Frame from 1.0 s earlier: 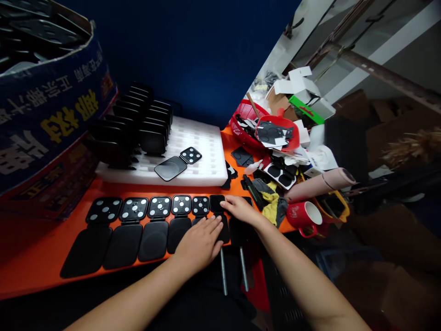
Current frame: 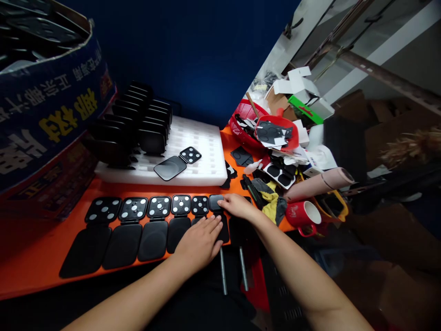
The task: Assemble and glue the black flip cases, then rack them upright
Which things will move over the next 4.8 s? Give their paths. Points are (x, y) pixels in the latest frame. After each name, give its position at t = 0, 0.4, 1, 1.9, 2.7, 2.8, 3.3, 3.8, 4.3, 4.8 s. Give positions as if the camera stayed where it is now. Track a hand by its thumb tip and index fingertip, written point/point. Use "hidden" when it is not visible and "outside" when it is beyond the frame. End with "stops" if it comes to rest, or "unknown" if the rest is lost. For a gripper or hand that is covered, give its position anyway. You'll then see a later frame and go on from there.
black square insert: hidden hidden hidden hidden (215, 217) (213, 217) (212, 210) (199, 206) stops
left hand: (222, 241)/(224, 224) (222, 241)/(225, 224) (221, 240)/(224, 226) (220, 241)/(225, 224) (209, 216)/(208, 217) (207, 220)/(204, 221) (201, 245)/(205, 246) (202, 242)/(207, 239) stops
right hand: (218, 201)/(223, 208) (218, 207)/(217, 202) (215, 210)/(212, 204) (242, 188)/(233, 182) (230, 213)/(223, 210) (221, 219)/(219, 223) (216, 213)/(220, 214) (205, 204)/(212, 210) stops

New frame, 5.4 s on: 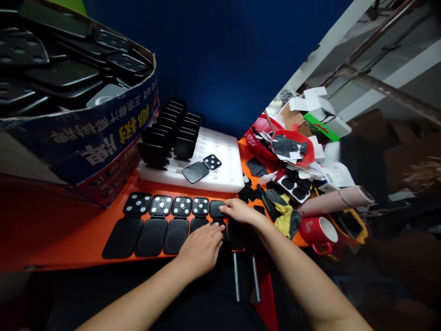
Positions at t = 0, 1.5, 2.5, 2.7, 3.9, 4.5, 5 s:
black square insert: hidden (213, 231) (201, 208) stops
black square insert: hidden hidden hidden hidden hidden (241, 206) (193, 211)
left hand: (220, 242)/(225, 239) (202, 238)/(204, 241) (201, 241)/(208, 228) (201, 241)/(208, 228) (204, 243)/(209, 227) (205, 237)/(207, 222) (178, 244)/(185, 231)
right hand: (220, 208)/(226, 214) (216, 230)/(223, 236) (204, 207)/(210, 214) (204, 206)/(210, 213) (245, 196)/(243, 196) (245, 205)/(247, 211) (196, 213)/(201, 220)

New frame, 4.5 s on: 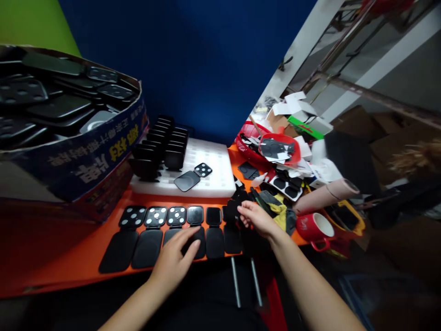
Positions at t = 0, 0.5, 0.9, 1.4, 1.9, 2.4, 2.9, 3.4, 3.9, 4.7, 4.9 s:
black square insert: (234, 210) (187, 218) (178, 216) stops
black square insert: hidden hidden hidden hidden hidden hidden hidden hidden (214, 217) (153, 218) (153, 218)
left hand: (198, 242)/(201, 228) (173, 253)/(179, 239) (175, 249)/(181, 235) (175, 249)/(181, 235) (176, 249)/(181, 235) (176, 248)/(182, 235) (177, 250)/(181, 237) (179, 251)/(182, 236) (153, 248)/(160, 239) stops
right hand: (237, 208)/(240, 214) (188, 220)/(194, 227) (180, 214)/(186, 219) (179, 213)/(187, 218) (177, 213)/(184, 219) (173, 220)/(179, 216) (174, 229)/(170, 223) (245, 199)/(242, 189) (216, 216)/(218, 220) (158, 213)/(163, 219) (158, 213)/(163, 219)

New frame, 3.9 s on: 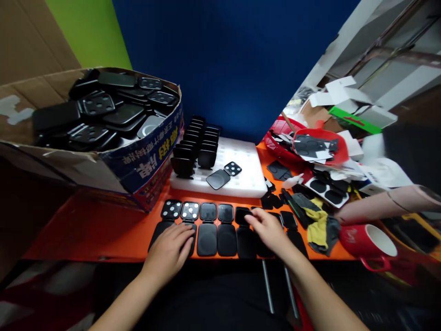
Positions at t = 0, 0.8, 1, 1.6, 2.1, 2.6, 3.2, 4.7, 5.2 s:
black square insert: (246, 216) (188, 211) stops
left hand: (190, 239)/(196, 231) (189, 236)/(195, 232) (189, 236)/(194, 232) (189, 236)/(194, 231) (189, 236)/(195, 232) (189, 236)/(195, 232) (189, 236)/(195, 232) (188, 232)/(193, 221) (203, 242)/(208, 230)
right hand: (249, 215)/(250, 219) (193, 207)/(197, 213) (193, 207)/(197, 213) (191, 205)/(195, 212) (192, 205)/(196, 211) (191, 205)/(196, 211) (191, 206)/(197, 210) (203, 232)/(191, 221) (211, 247)/(197, 239)

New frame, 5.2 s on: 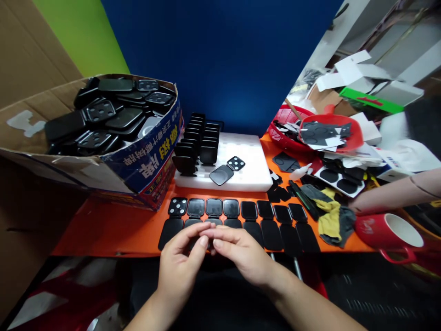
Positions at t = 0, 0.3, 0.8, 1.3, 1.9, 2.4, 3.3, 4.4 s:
black hinged flip case: (174, 222) (174, 222) (174, 222) (174, 222) (174, 222) (174, 222) (175, 221) (215, 251)
left hand: (205, 237)/(209, 225) (208, 239)/(212, 230) (210, 247)/(217, 238) (211, 245)/(217, 244) (210, 244)/(217, 242) (191, 239)/(191, 243) (179, 222)/(168, 213) (221, 251)/(219, 226)
right hand: (212, 241)/(199, 234) (214, 245)/(200, 237) (215, 245)/(209, 266) (214, 251)/(210, 269) (215, 249)/(211, 268) (224, 241)/(232, 257) (284, 192)/(286, 190) (226, 229)/(235, 237)

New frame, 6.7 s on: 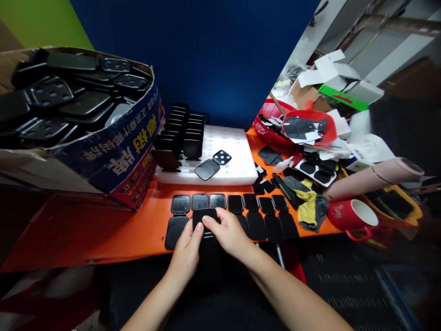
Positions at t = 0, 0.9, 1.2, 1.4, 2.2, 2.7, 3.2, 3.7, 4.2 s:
black hinged flip case: (207, 243) (147, 228) stops
black hinged flip case: (213, 165) (214, 163) (198, 213) (208, 226) (220, 236) (218, 241) stops
black square insert: (205, 220) (151, 212) (156, 211) stops
black square insert: hidden hidden hidden hidden (228, 214) (216, 217) stops
left hand: (205, 222)/(207, 213) (153, 212)/(143, 203) (197, 213)/(202, 210) (219, 223)/(215, 212) (229, 237)/(223, 216) (225, 241)/(220, 217) (226, 240)/(217, 213) (224, 238)/(213, 213) (215, 218)/(214, 209)
right hand: (204, 218)/(208, 225) (207, 172)/(202, 179) (207, 234)/(213, 248) (254, 195)/(249, 195) (234, 209)/(237, 218) (220, 213)/(225, 222) (222, 211)/(227, 221) (217, 215)/(226, 218) (219, 209)/(221, 222)

